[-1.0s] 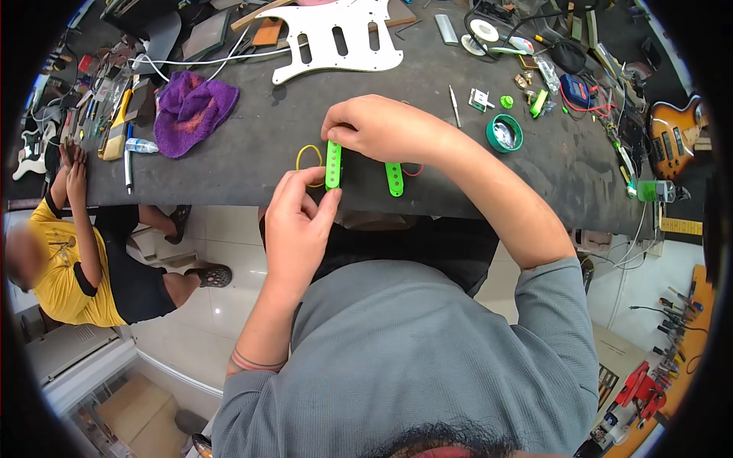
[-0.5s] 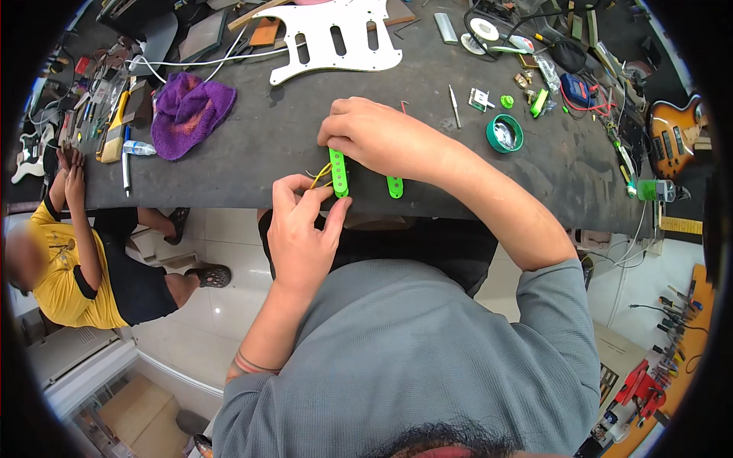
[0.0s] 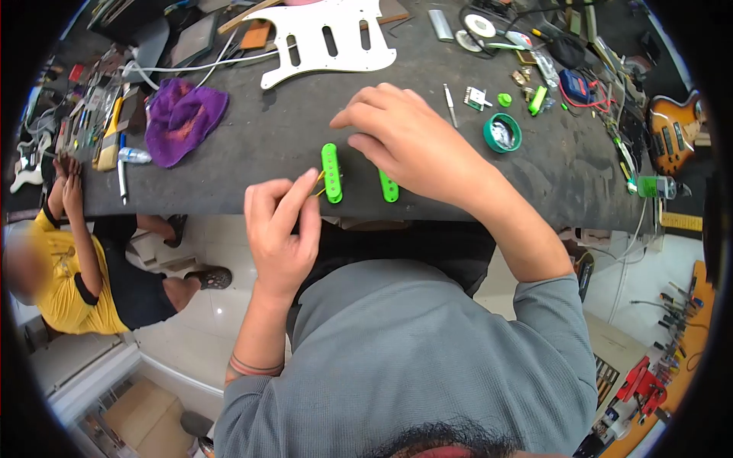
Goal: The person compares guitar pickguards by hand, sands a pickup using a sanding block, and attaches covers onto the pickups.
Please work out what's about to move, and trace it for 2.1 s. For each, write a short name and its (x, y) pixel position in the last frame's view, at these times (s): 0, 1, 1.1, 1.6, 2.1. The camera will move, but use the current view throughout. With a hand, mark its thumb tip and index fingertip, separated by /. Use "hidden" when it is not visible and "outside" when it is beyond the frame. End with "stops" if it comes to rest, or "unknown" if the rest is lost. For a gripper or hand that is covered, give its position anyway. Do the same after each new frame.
green pickup with blue wire: (536, 100) (546, 95) (556, 98) (553, 94) (533, 117)
left hand: (304, 200)/(308, 173) (288, 220)/(271, 198) (285, 211)/(266, 187) (550, 109)/(536, 87) (544, 116)/(545, 100)
right hand: (356, 142)/(346, 127) (545, 108)/(566, 100) (555, 107)/(567, 104) (548, 118)/(565, 100) (562, 126)/(545, 103)

